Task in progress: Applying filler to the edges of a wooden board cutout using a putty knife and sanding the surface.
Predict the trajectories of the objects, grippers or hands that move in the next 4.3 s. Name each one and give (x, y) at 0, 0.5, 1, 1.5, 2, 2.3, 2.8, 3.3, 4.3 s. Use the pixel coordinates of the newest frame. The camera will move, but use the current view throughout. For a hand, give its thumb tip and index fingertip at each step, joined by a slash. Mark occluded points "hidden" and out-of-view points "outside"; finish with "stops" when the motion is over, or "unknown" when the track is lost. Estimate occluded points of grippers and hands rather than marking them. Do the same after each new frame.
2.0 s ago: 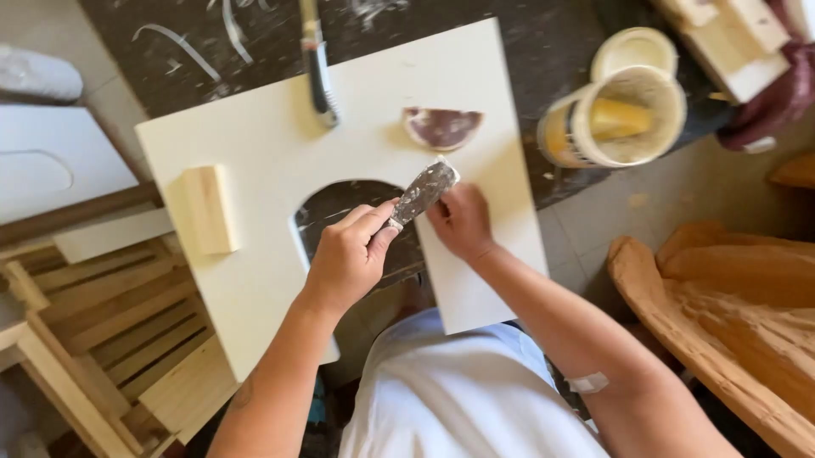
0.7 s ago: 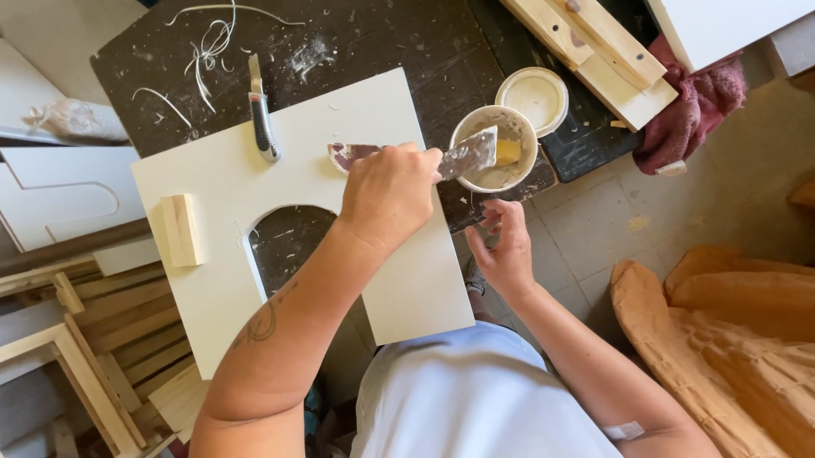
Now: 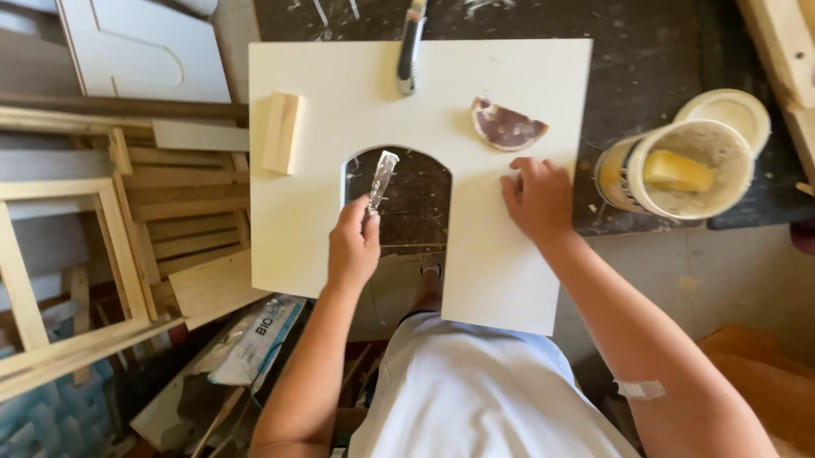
metal putty knife: (377, 193) (389, 180) (398, 178) (408, 182) (413, 188) (413, 186) (473, 174) (536, 144) (531, 141)
left hand: (372, 215)/(370, 197) (388, 203)/(385, 180) (397, 203)/(393, 180) (406, 206)/(407, 184) (408, 212)/(410, 191) (408, 208)/(410, 188) (470, 203)/(456, 178) (411, 177)/(388, 144) (429, 178)/(411, 145)
right hand: (508, 179)/(514, 167) (511, 168)/(519, 166) (512, 168)/(519, 165) (511, 170)/(518, 166) (510, 168)/(517, 165) (510, 170)/(517, 165) (452, 222)/(452, 206) (515, 176)/(514, 170) (509, 176)/(512, 170)

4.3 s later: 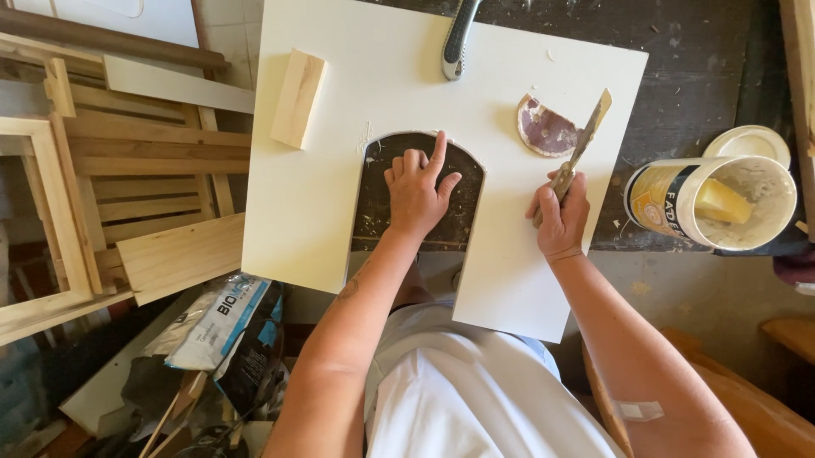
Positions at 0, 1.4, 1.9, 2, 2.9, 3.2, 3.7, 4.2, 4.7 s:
left hand: (457, 173)/(445, 136) (474, 186)/(467, 153) (480, 194)/(476, 159) (489, 209)/(486, 174) (489, 213)/(479, 169) (492, 212)/(480, 170) (488, 201)/(480, 164) (486, 208)/(484, 176) (473, 192)/(465, 150)

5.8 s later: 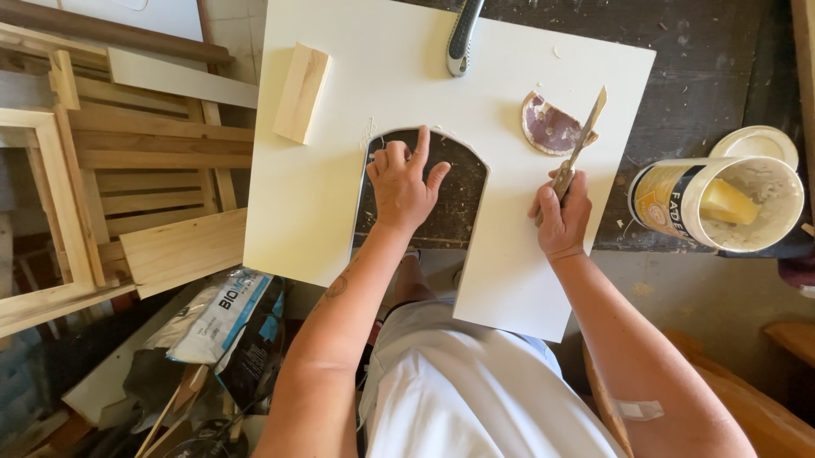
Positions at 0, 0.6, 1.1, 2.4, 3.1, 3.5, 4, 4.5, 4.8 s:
left hand: (447, 166)/(425, 130) (453, 160)/(432, 127) (472, 177)/(460, 141) (487, 198)/(480, 158) (490, 206)/(484, 169) (490, 225)/(485, 188) (451, 228)/(442, 199) (452, 173)/(432, 132) (445, 168)/(424, 130)

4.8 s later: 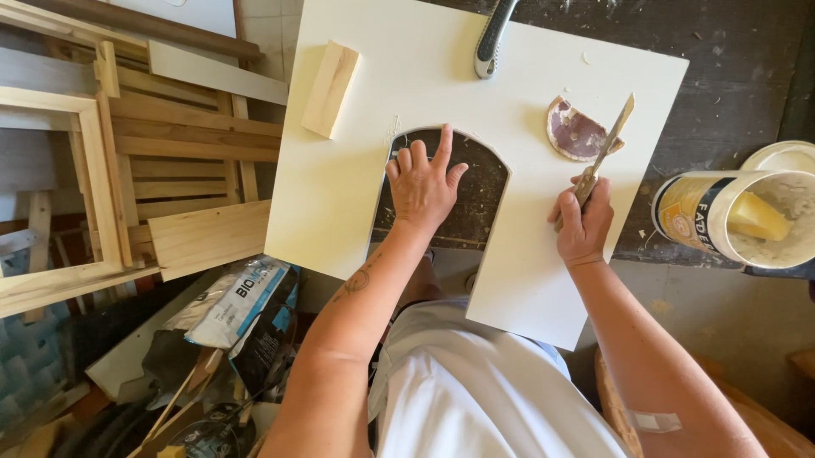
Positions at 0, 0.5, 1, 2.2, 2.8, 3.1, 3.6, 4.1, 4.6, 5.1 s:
left hand: (467, 167)/(448, 128) (459, 168)/(428, 132) (431, 169)/(395, 139) (435, 175)/(399, 145) (317, 192)/(320, 175) (346, 192)/(351, 175) (487, 202)/(502, 175) (477, 206)/(503, 182) (461, 181)/(478, 152) (467, 175)/(485, 146)

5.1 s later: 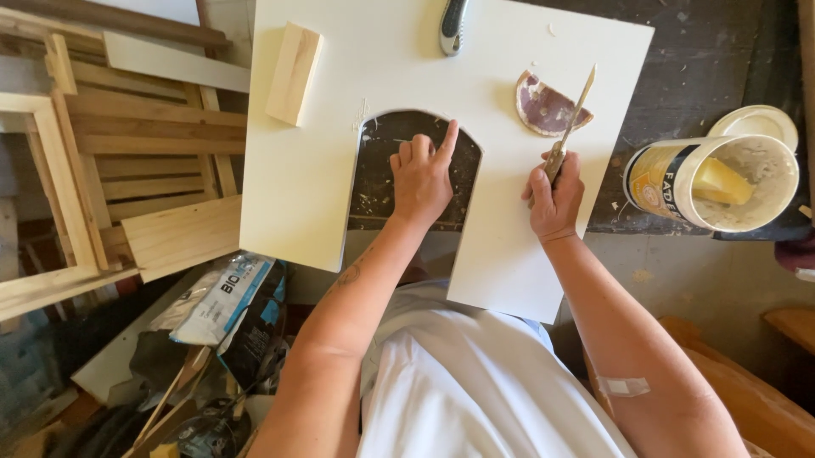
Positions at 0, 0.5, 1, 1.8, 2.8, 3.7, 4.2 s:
metal putty knife: (569, 127) (568, 131) (560, 147) (560, 147) (567, 136) (570, 130) (615, 63)
left hand: (440, 157)/(455, 125) (450, 182)/(480, 168) (421, 256)/(455, 248) (415, 291)/(447, 284) (337, 276)/(314, 278) (320, 243)/(303, 226) (303, 108)/(259, 58)
right hand: (542, 167)/(542, 160) (540, 166)/(540, 164) (540, 168)/(538, 168) (538, 170)/(540, 169) (538, 170)/(540, 166) (536, 170)/(539, 164) (579, 109)/(601, 113)

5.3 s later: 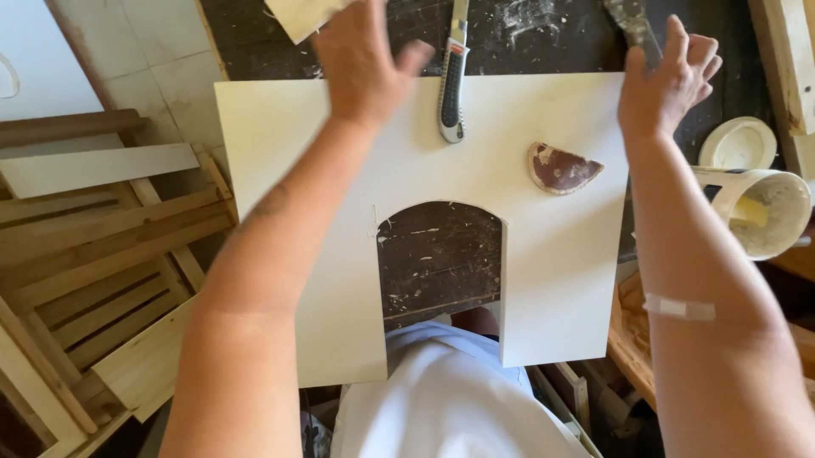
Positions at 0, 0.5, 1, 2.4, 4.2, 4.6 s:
white board with arched cutout: (436, 181) (436, 181) (436, 181) (389, 392) outside (706, 221)
purple half-round sanding disc: (562, 169) (594, 72) (582, 32) (582, 32) (582, 32) hidden
left hand: (426, 41)/outside (403, 42)/(417, 32) (287, 88)/(269, 67) unknown
right hand: (635, 56)/(655, 30) (609, 81)/(620, 84) (580, 97)/(608, 70) (548, 346)/(516, 351) outside outside

